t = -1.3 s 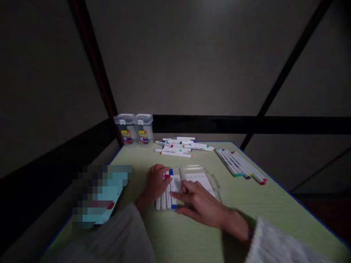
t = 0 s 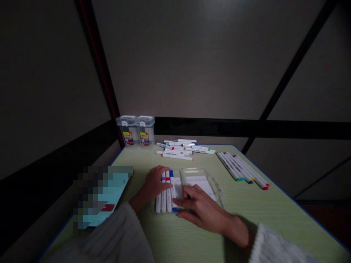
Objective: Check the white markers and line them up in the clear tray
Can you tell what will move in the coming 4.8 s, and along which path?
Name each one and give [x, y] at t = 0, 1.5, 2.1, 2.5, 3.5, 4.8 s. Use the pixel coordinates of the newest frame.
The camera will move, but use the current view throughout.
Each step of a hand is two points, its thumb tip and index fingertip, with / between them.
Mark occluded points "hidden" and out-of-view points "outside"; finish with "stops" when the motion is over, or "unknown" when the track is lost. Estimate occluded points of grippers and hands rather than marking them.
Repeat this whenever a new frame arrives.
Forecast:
white marker with orange ends: [178, 157] [178, 157] [178, 157] [178, 157] [182, 159] [188, 184]
left hand: [169, 186]/[170, 171] [170, 183]/[166, 168] [168, 161]/[170, 153] [168, 162]/[170, 156] [169, 157]/[169, 155] [161, 173]/[164, 181]
right hand: [179, 216]/[172, 204] [179, 217]/[174, 210] [179, 214]/[175, 211] [180, 215]/[174, 210] [189, 189]/[183, 186] [211, 163]/[206, 181]

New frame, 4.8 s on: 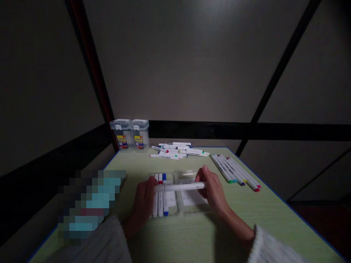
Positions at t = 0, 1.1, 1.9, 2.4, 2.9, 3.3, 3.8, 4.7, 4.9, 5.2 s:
right hand: [201, 166]/[197, 185] [195, 171]/[192, 189] [194, 171]/[192, 190] [193, 172]/[191, 190] [192, 172]/[191, 190] stops

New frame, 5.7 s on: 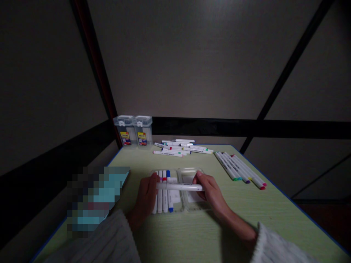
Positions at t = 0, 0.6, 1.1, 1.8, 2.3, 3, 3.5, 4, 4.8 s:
left hand: [156, 173]/[158, 181] [156, 174]/[159, 181] [159, 176]/[162, 184] [160, 175]/[161, 186] [162, 177]/[166, 186] [164, 173]/[160, 192] [167, 176]/[163, 194] [169, 180]/[169, 191] [165, 178]/[171, 181]
right hand: [196, 171]/[194, 188] [197, 170]/[195, 186] [198, 169]/[197, 185] [195, 170]/[195, 180] [194, 173]/[196, 178] [194, 171]/[195, 177] [197, 170]/[193, 182] stops

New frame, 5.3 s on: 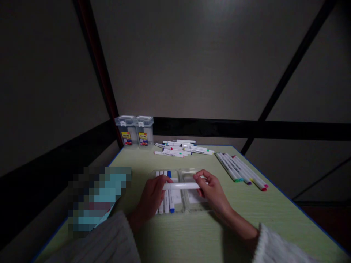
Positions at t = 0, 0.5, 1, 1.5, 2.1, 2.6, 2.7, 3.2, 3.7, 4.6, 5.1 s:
left hand: [168, 175]/[172, 187] [167, 175]/[174, 185] [165, 173]/[172, 183] [165, 175]/[169, 178] [168, 181]/[170, 178] [169, 183]/[168, 175] [169, 183]/[167, 174] [168, 184]/[167, 171] [174, 191]/[172, 177] [164, 175]/[170, 183] [166, 178]/[169, 175]
right hand: [193, 175]/[195, 181] [193, 174]/[196, 179] [192, 178]/[195, 175] [198, 170]/[193, 183] [198, 171]/[194, 181] [199, 170]/[195, 182] [199, 171]/[195, 182] [198, 172]/[196, 184] [197, 171]/[198, 179] [194, 175]/[194, 175] [197, 172]/[195, 180]

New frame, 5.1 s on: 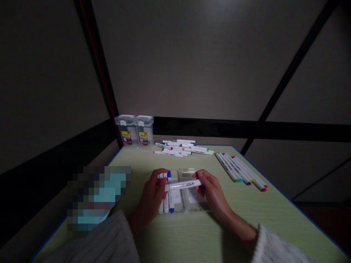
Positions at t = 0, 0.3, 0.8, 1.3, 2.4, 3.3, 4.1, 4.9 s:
left hand: [166, 178]/[168, 174] [170, 185]/[172, 177] [173, 191]/[173, 177] [171, 190]/[172, 176] [167, 176]/[166, 176] [173, 184]/[176, 180] [175, 187]/[178, 182] [171, 180]/[176, 183]
right hand: [197, 172]/[194, 180] [197, 173]/[196, 178] [200, 172]/[199, 177] [201, 170]/[199, 177] [196, 177]/[195, 178] [200, 170]/[203, 179] [199, 170]/[200, 176] [199, 175]/[200, 173]

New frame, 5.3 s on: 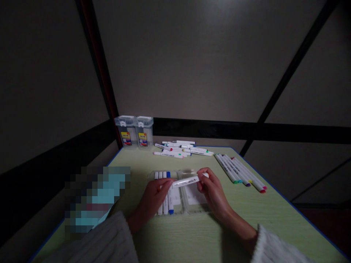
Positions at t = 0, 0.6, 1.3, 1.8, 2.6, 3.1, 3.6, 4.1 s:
left hand: [173, 182]/[178, 185] [173, 185]/[177, 181] [174, 190]/[180, 184] [175, 187]/[177, 180] [168, 176]/[174, 183] [173, 184]/[176, 184] [174, 191]/[176, 182] [174, 194]/[177, 183]

